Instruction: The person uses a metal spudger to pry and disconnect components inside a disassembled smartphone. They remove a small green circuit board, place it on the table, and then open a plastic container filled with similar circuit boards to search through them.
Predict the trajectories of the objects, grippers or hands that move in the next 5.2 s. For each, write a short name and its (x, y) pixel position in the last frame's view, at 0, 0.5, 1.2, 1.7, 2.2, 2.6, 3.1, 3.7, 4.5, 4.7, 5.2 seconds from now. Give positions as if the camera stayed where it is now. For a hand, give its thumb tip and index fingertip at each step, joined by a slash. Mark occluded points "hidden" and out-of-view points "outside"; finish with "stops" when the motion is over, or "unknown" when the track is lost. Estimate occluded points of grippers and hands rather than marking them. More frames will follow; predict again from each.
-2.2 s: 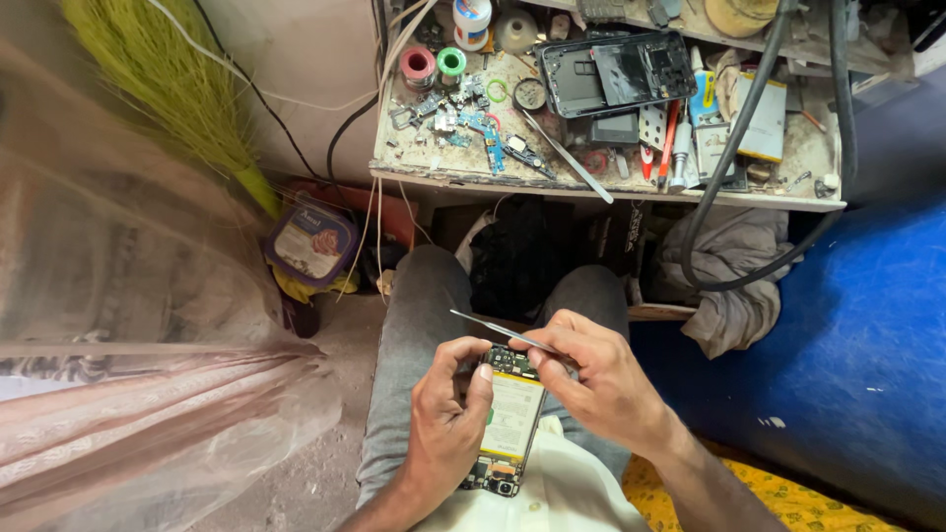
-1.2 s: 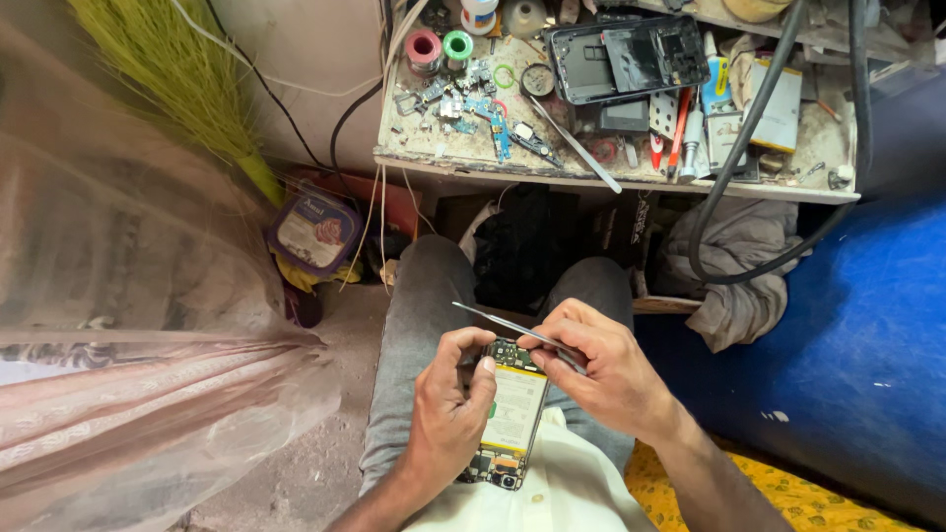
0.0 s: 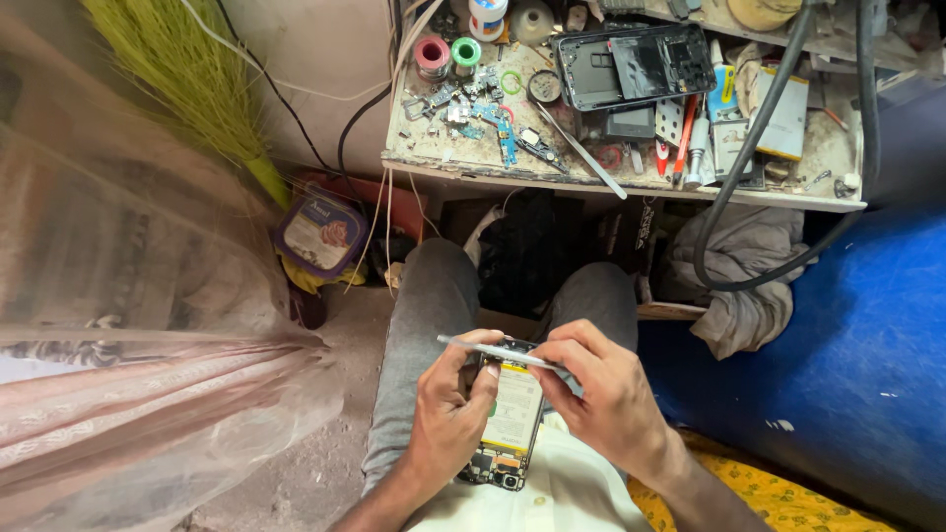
metal spudger: (503, 353) (531, 332) (674, 352) (568, 381) (572, 376) (571, 347) (561, 349) (550, 423) (574, 368) (571, 349) (558, 346)
small green circuit board: (518, 354) (521, 350) (525, 351) (523, 354) (523, 354) (521, 351) (521, 353) (518, 387) (520, 360) (519, 357) (519, 350)
left hand: (495, 367)/(498, 338) (498, 358)/(505, 341) (501, 358)/(505, 332) (504, 372)/(507, 335) (501, 370)/(500, 345) (505, 374)/(506, 334) (505, 376)/(509, 337) (500, 401)/(503, 376) (505, 387)/(506, 347) (507, 383)/(507, 337) (502, 371)/(502, 332)
right hand: (536, 373)/(540, 355) (549, 356)/(553, 348) (618, 359)/(601, 360) (548, 377)/(556, 364) (553, 368)/(561, 361) (552, 359)/(555, 347) (551, 361)/(557, 350) (554, 399)/(548, 395) (551, 366)/(558, 357) (550, 361)/(555, 353) (549, 358)/(553, 350)

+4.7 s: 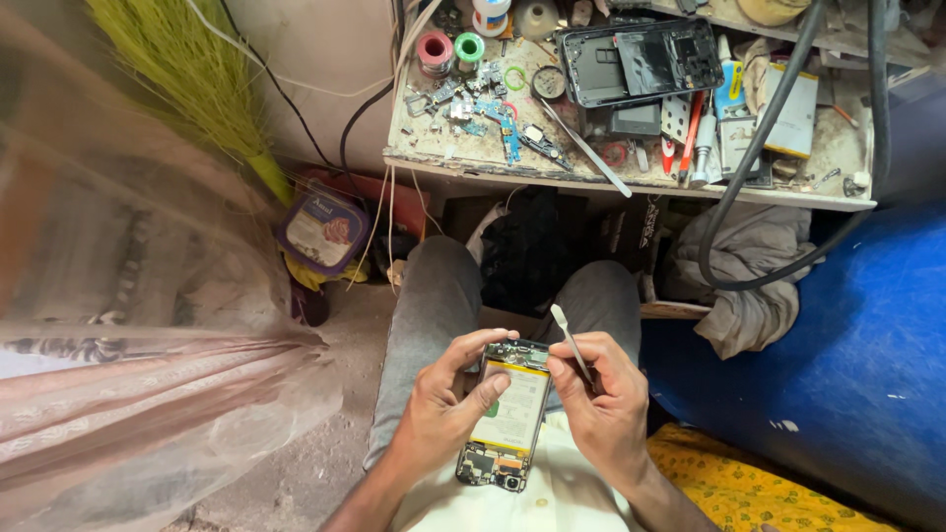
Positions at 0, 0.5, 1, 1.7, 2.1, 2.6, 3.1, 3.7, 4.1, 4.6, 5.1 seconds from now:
disassembled smartphone: (507, 415) (507, 410) (506, 409) (504, 407) (501, 407) (495, 412) (476, 397) (471, 379) (447, 205) (448, 141) (458, 140)
metal spudger: (573, 349) (560, 346) (642, 321) (628, 368) (623, 367) (603, 348) (564, 321) (647, 268) (715, 253) (725, 274) (715, 272)
small green circuit board: (520, 356) (520, 349) (528, 347) (525, 345) (521, 344) (517, 349) (494, 342) (559, 293) (621, 265) (631, 284) (625, 285)
left hand: (509, 382)/(508, 336) (504, 371)/(503, 331) (499, 351)/(508, 340) (499, 348)/(502, 344) (497, 347)/(500, 344) (496, 355)/(499, 349) (480, 356)/(479, 336) (471, 364)/(472, 322) (450, 179)/(435, 114) (463, 110)/(455, 45) (473, 121)/(455, 92)
right hand: (552, 360)/(556, 352) (551, 357)/(555, 349) (605, 353)/(578, 354) (546, 359)/(559, 353) (549, 354)/(552, 344) (562, 343)/(557, 342) (523, 351)/(530, 348) (596, 309)/(587, 312) (661, 291)/(646, 296) (671, 310)/(659, 310) (664, 306)/(653, 309)

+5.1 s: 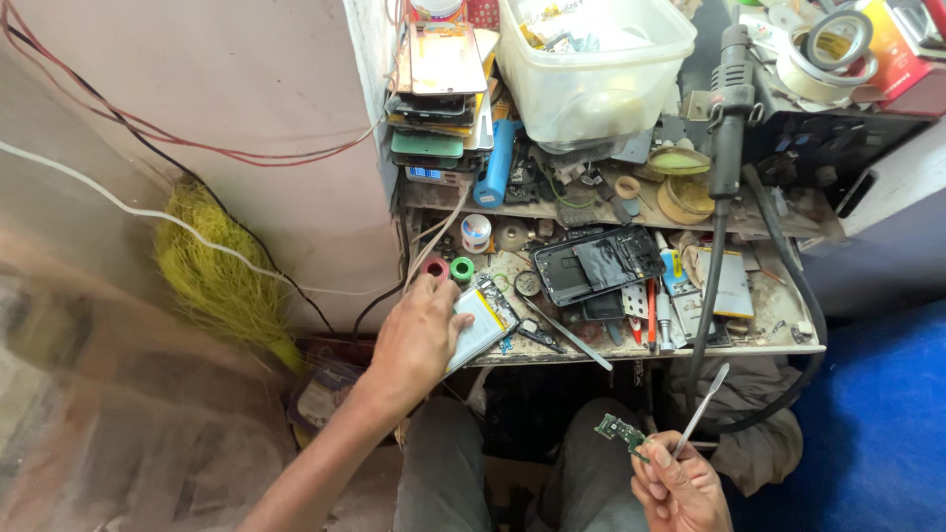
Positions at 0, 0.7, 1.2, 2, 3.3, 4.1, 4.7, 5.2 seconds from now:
metal spudger: (698, 414) (645, 401) (638, 423) (606, 409) (679, 306) (661, 289) (658, 306) (658, 306)
small green circuit board: (622, 433) (575, 415) (557, 425) (532, 460) (497, 440) (491, 451) (490, 451) (475, 434)
left hand: (469, 319)/(452, 297) (489, 344)/(460, 296) (513, 392)/(497, 346) (519, 473)/(525, 453) (481, 447)/(478, 415) (483, 446)/(487, 411) (488, 453)/(486, 421) (466, 436)/(467, 414)
right hand: (662, 451)/(652, 456) (610, 440)/(604, 450) (584, 453)/(585, 455) (573, 439)/(569, 443) (681, 345)/(688, 322) (650, 319)/(656, 300) (573, 355)/(584, 340) (591, 358)/(604, 356)

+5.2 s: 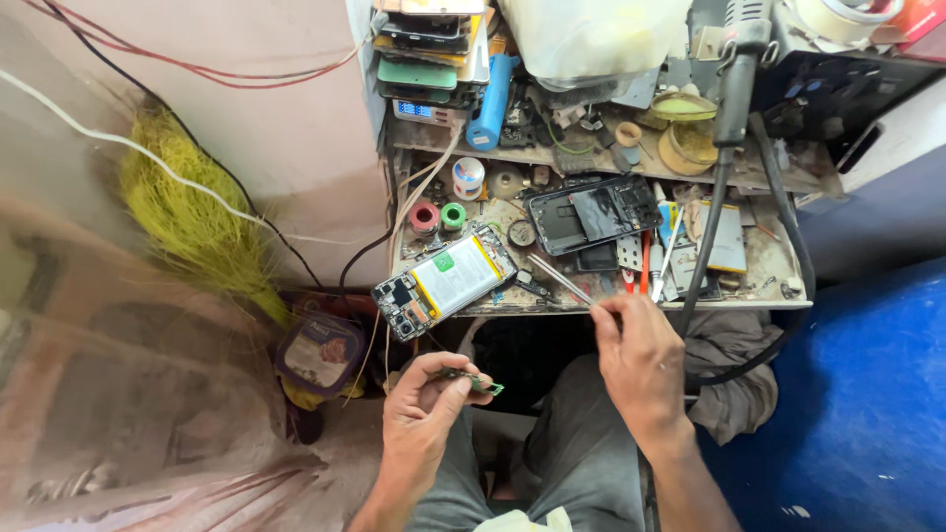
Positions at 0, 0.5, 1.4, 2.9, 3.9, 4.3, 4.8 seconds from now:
small green circuit board: (473, 383) (509, 403) (526, 401) (535, 417) (525, 427) (517, 421) (520, 420)
metal tweezers: (569, 285) (590, 397) (632, 401) (619, 454) (609, 436) (630, 435) (603, 450)
left hand: (464, 385)/(465, 362) (520, 397)/(523, 373) (520, 406)/(520, 362) (517, 427)/(519, 423) (512, 429)/(498, 425) (504, 422)/(483, 415) (506, 423)/(486, 414)
right hand: (595, 309)/(608, 308) (633, 401)/(622, 396) (586, 408)/(589, 391) (549, 430)/(560, 423) (562, 435)/(552, 421) (589, 432)/(583, 415) (558, 444)/(559, 420)

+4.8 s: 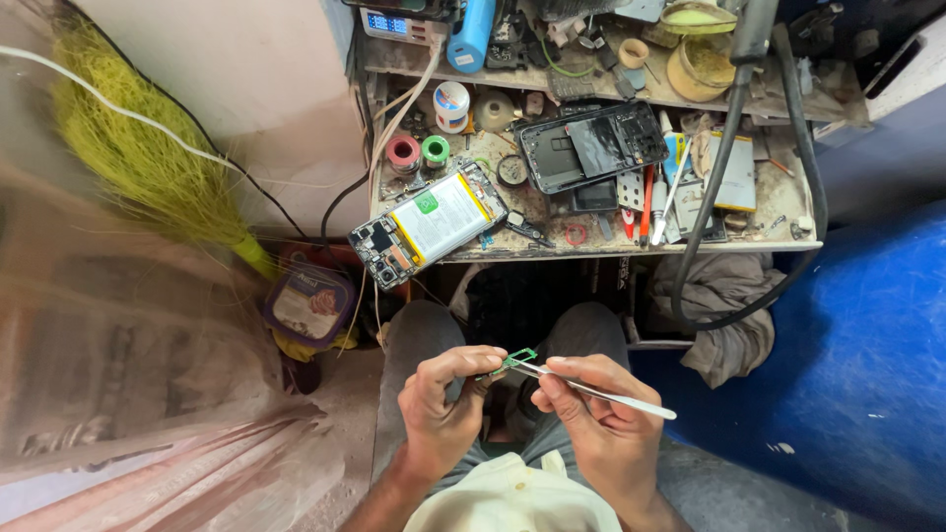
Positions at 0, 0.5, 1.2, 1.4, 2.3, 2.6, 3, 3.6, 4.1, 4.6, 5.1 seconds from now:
small green circuit board: (510, 364) (507, 360) (509, 382) (507, 385) (511, 380) (509, 383) (508, 378) (511, 379) (512, 386) stops
metal tweezers: (596, 392) (584, 393) (591, 372) (589, 366) (597, 412) (589, 401) (585, 379) (602, 395) (593, 393) (590, 382) (600, 381)
left hand: (495, 367)/(474, 359) (493, 367)/(477, 374) (498, 380)/(467, 376) (499, 385)/(467, 380) (498, 380)/(469, 377) (497, 380)/(468, 381) (498, 382)/(463, 377) (497, 381)/(466, 377) (500, 382)/(474, 385) (498, 388)/(467, 385) (503, 392)/(468, 382)
right hand: (549, 386)/(551, 363) (534, 383)/(537, 370) (553, 379)/(552, 366) (560, 377)/(556, 365) (546, 397)/(551, 384) (542, 394)/(542, 380) (557, 383)/(553, 370) (558, 389)/(559, 375) (548, 393)/(548, 380) (554, 388)/(552, 377) (572, 385)/(568, 375)

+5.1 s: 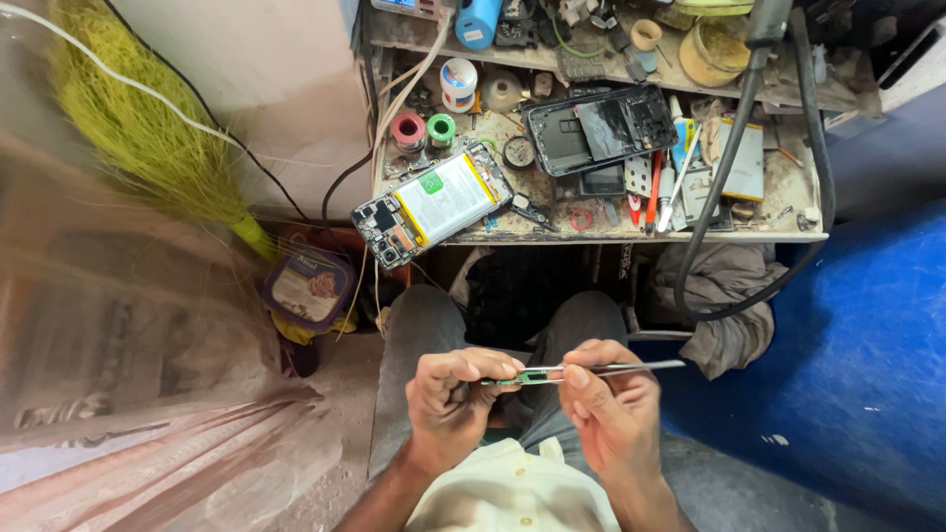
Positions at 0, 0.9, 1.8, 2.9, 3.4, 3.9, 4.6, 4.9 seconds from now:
metal tweezers: (603, 369) (606, 407) (591, 372) (551, 357) (612, 376) (611, 392) (608, 400) (603, 400)
left hand: (504, 379)/(470, 368) (503, 374)/(475, 372) (501, 381)/(468, 377) (526, 397)/(501, 362) (508, 378)/(505, 361) (509, 372)/(511, 362) (505, 377)/(513, 366) (495, 381)/(510, 370)
right hand: (575, 373)/(571, 363) (555, 392)/(563, 377) (573, 375)/(568, 366) (514, 346)/(515, 325) (572, 372)/(572, 350) (566, 388)/(570, 363) (560, 391)/(562, 370) (553, 393)/(555, 375)

